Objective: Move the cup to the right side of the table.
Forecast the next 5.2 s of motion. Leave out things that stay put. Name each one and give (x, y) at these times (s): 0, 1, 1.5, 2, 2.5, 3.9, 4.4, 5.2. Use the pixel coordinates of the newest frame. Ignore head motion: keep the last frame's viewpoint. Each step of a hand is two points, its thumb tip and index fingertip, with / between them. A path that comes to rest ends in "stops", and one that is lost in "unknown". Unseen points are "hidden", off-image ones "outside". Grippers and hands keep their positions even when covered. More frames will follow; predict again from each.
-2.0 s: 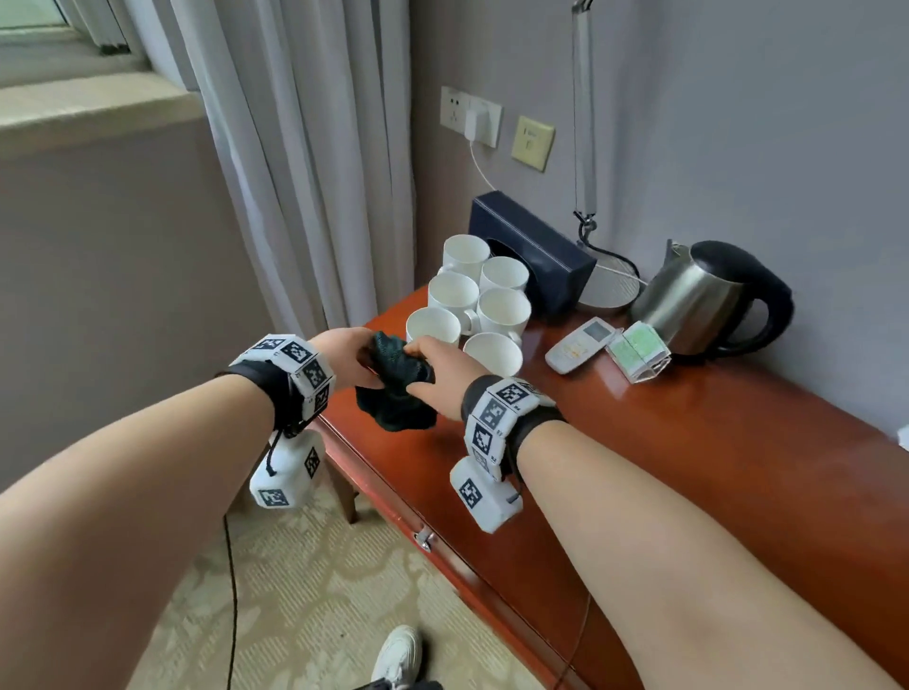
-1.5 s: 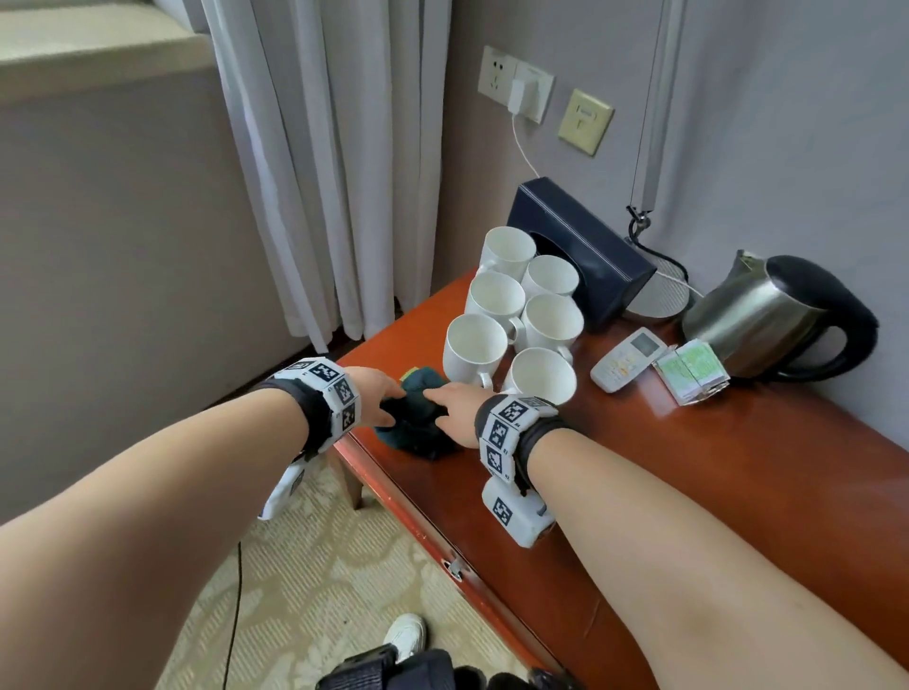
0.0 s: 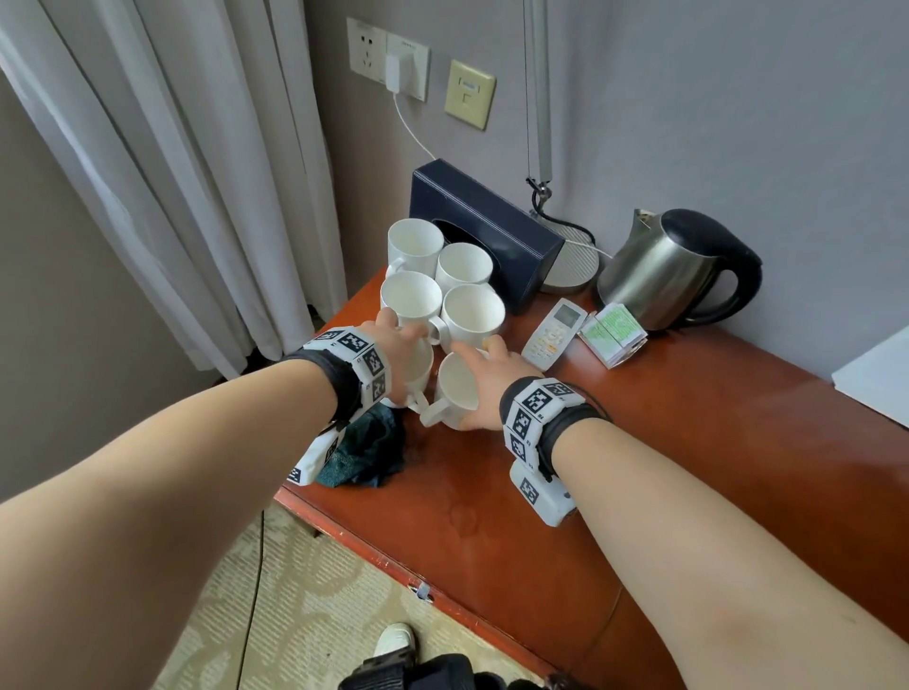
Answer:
white mug: (412, 373) (681, 435) outside outside outside outside stops
white mug: (457, 390) (795, 480) outside outside outside outside stops
left hand: (410, 406)/(411, 347) (693, 474)/(719, 381) outside outside outside outside outside (576, 434)/(563, 342)
right hand: (449, 424)/(452, 348) (805, 528)/(807, 437) outside outside outside outside outside (712, 458)/(693, 376)

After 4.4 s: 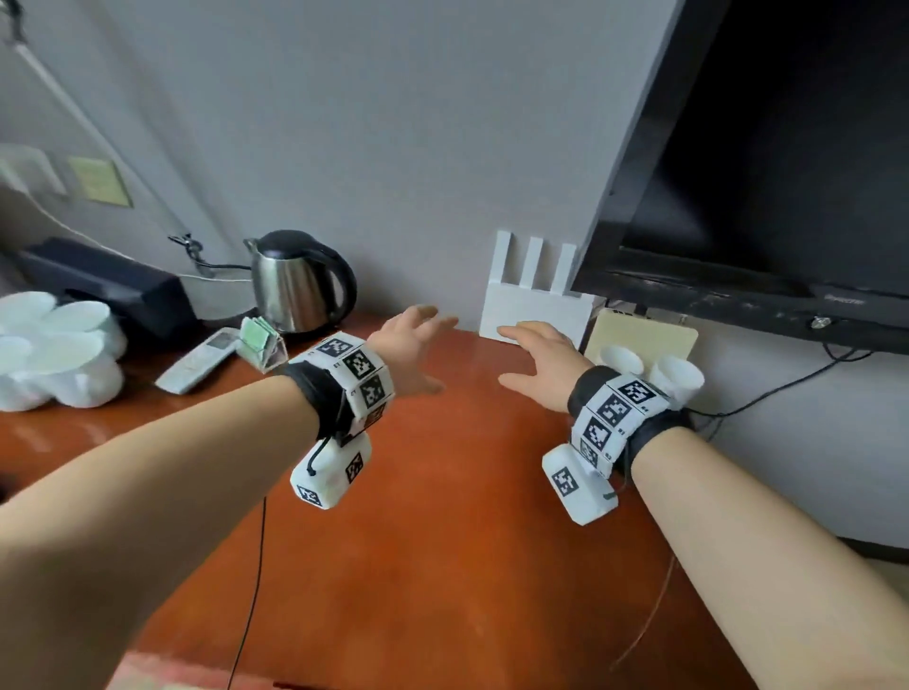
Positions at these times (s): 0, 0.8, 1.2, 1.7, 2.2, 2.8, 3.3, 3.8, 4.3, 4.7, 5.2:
white mug: (11, 373) (11, 373) (11, 373) outside (5, 384) (412, 415) (584, 419) (621, 416) (631, 418) (631, 414) (622, 415)
white mug: (74, 370) (74, 370) (74, 370) (60, 372) (114, 369) (522, 423) (669, 444) (667, 422) (668, 420) (677, 418) (669, 425)
left hand: (442, 387)/(452, 312) outside outside outside/(0, 338) outside/(15, 338) (414, 437)/(429, 379) (592, 439)/(599, 385) (633, 429)/(622, 383) (634, 430)/(627, 387) (637, 437)/(626, 368) (594, 400)/(583, 328)
right hand: (498, 375)/(496, 328) (135, 402)/(134, 344) (37, 385)/(73, 321) (5, 392)/(58, 332) (86, 392)/(109, 336) (514, 453)/(524, 385) (674, 467)/(675, 406) (670, 439)/(675, 389) (666, 443)/(673, 390) (674, 439)/(692, 376) (620, 390)/(645, 321)

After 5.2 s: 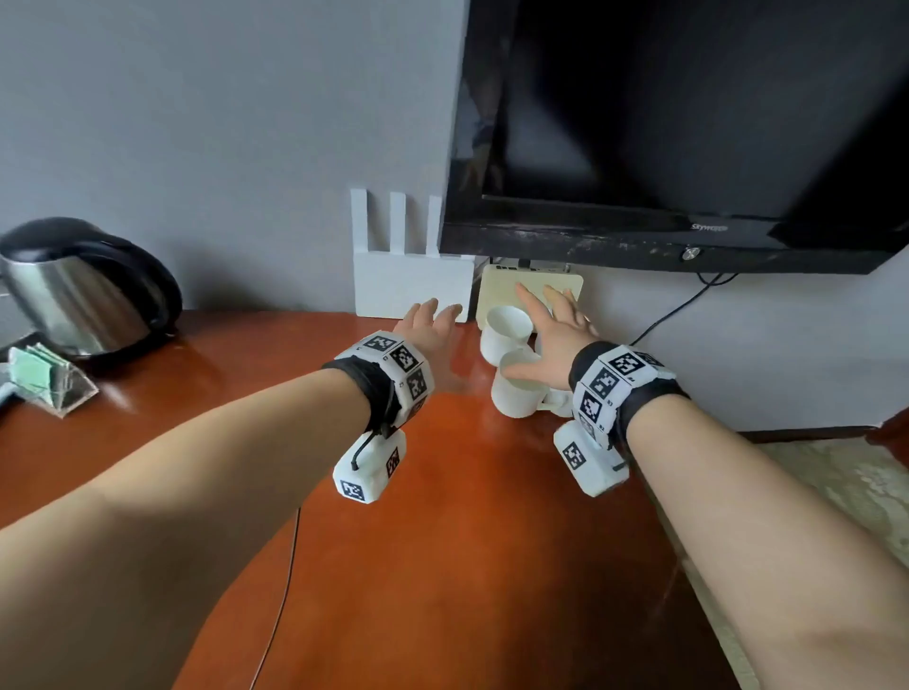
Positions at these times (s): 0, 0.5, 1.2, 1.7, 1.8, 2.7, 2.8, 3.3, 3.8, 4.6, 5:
white mug: outside outside outside outside outside outside outside (155, 407) (466, 438) (545, 440) (543, 442)
white mug: outside outside outside outside outside outside outside (282, 407) (571, 453) (594, 439) (599, 438)
left hand: (474, 383)/(455, 299) outside outside outside outside outside outside (118, 453)/(164, 348) (460, 470)/(470, 387) (568, 468)/(536, 395) (553, 467)/(542, 397)
right hand: (501, 367)/(520, 282) (18, 399)/(42, 285) outside outside outside outside outside (258, 442)/(275, 346) (568, 478)/(568, 399) (588, 464)/(607, 395) (606, 464)/(621, 391)

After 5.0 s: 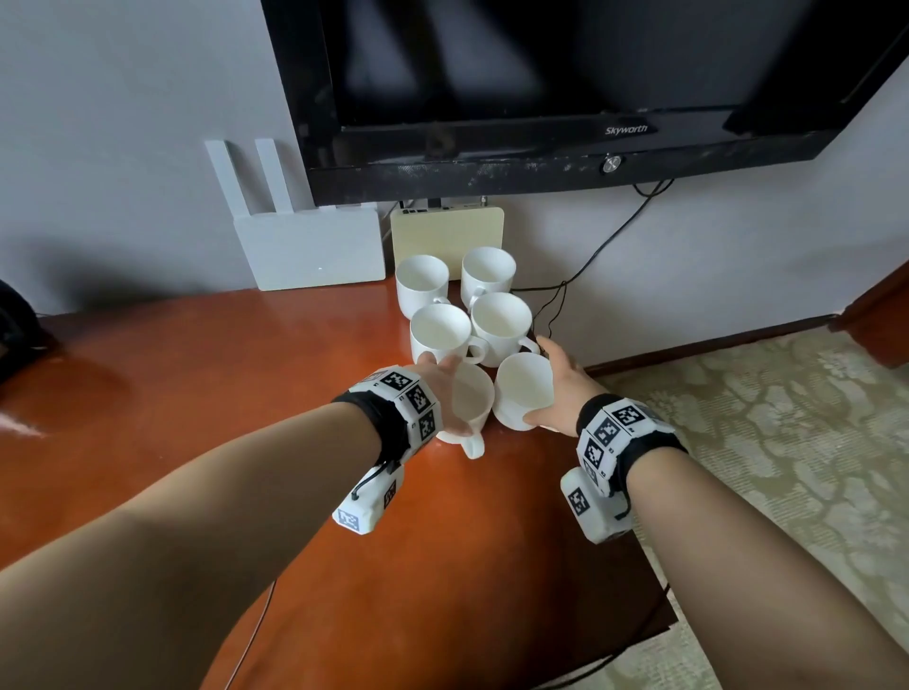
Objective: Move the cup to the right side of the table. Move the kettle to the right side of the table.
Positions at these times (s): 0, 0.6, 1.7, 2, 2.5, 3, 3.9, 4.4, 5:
steel electric kettle: outside outside outside outside outside outside (286, 295) (313, 287) (314, 283)
left hand: (470, 433)/(458, 356) (453, 424)/(422, 347) outside outside outside outside (249, 292)/(204, 226) (289, 283)/(240, 227) (290, 285)/(239, 226)
right hand: (530, 418)/(542, 336) (508, 396)/(522, 324) outside outside outside outside (323, 258)/(326, 237) (360, 255)/(355, 238) (351, 250)/(355, 214)

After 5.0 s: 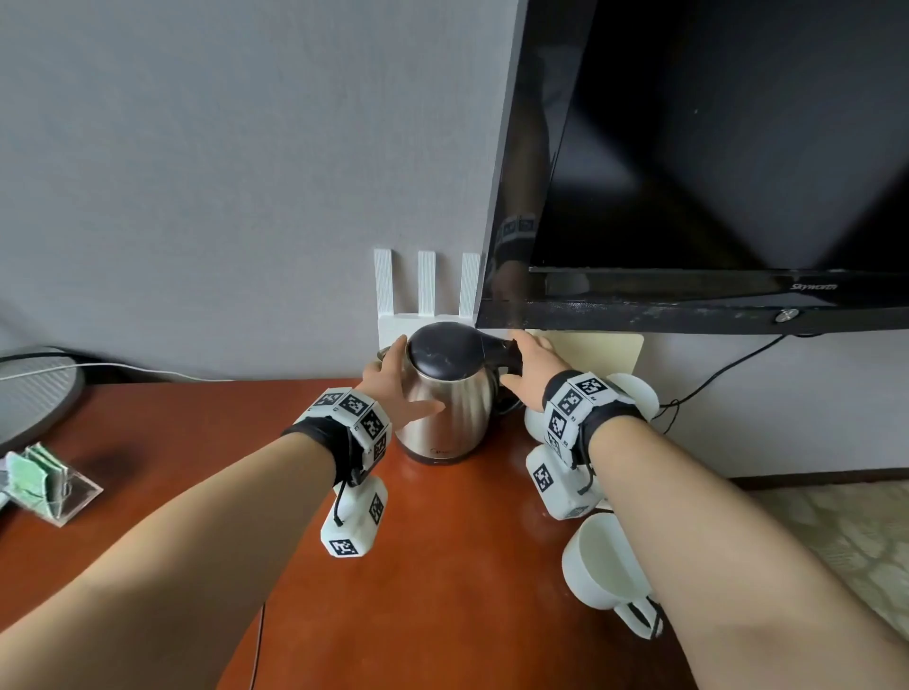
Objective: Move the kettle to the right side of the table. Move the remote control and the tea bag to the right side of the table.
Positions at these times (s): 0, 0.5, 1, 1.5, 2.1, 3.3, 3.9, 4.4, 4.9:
white remote control: outside outside outside outside (47, 579) outside outside outside outside
clear holder with green tea bags: (50, 484) (50, 484) (50, 484) (37, 485) (183, 547) outside outside outside hidden
left hand: (440, 404)/(396, 334) (304, 453)/(258, 371) outside outside (60, 617)/(21, 534) outside outside outside/(621, 656) outside/(335, 591)
right hand: (504, 375)/(508, 335) (374, 423)/(383, 360) (33, 507)/(75, 425) (6, 519)/(52, 449) (163, 588)/(202, 509) outside outside outside/(785, 650) outside/(518, 537)

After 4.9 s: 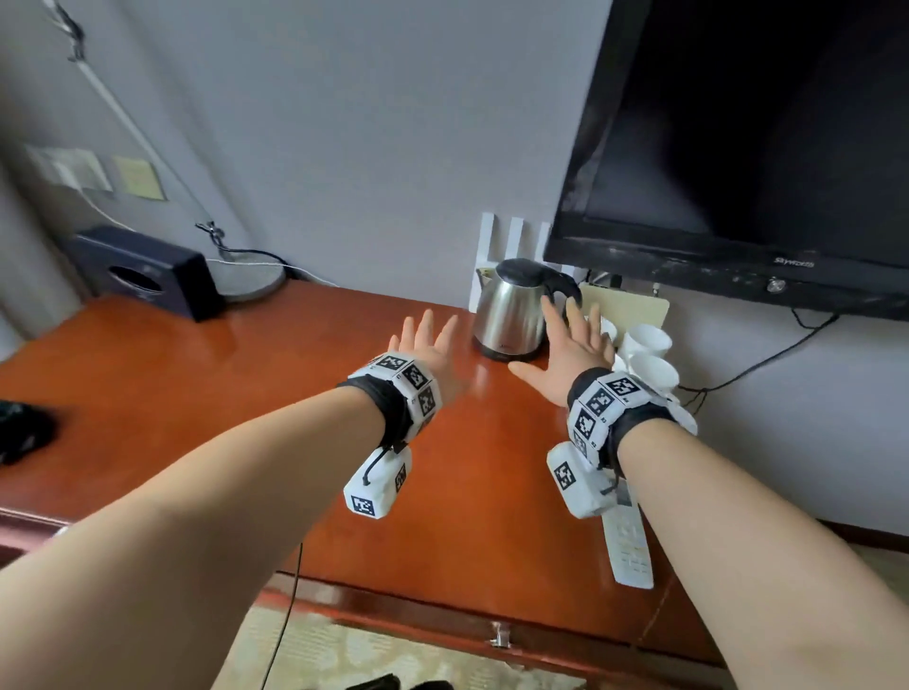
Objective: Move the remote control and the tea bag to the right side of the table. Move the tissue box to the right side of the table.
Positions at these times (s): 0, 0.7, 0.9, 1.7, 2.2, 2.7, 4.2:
dark blue tissue box: (145, 272) (145, 272) (145, 272) (148, 274) (218, 302) (323, 319) (386, 307)
left hand: (467, 374)/(453, 310) (193, 275)/(183, 220) (130, 265)/(128, 213) (107, 274)/(112, 233) (161, 287)/(181, 249) (260, 308)/(280, 269) (344, 291)/(347, 274)
right hand: (511, 360)/(545, 295) (261, 259)/(287, 208) (209, 247)/(234, 200) (150, 271)/(171, 245) (227, 297)/(237, 269) (353, 317)/(356, 290) (410, 302)/(421, 288)

